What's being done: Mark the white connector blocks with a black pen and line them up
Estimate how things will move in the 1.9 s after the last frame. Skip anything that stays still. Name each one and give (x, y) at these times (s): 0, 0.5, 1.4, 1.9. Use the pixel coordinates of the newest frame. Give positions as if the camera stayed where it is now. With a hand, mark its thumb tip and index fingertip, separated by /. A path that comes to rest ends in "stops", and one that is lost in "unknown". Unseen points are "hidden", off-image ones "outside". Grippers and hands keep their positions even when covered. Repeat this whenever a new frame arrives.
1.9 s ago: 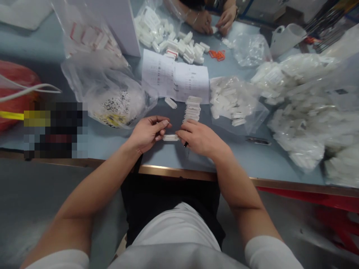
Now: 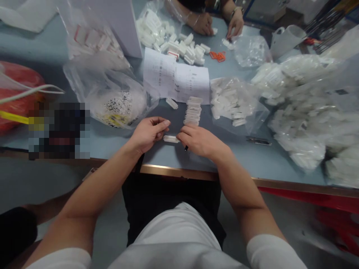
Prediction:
black pen: (186, 148) (184, 150) (187, 149) (183, 139)
right hand: (183, 138)/(183, 143) (181, 140)/(181, 143) (183, 142)/(181, 143) (177, 129)/(172, 128)

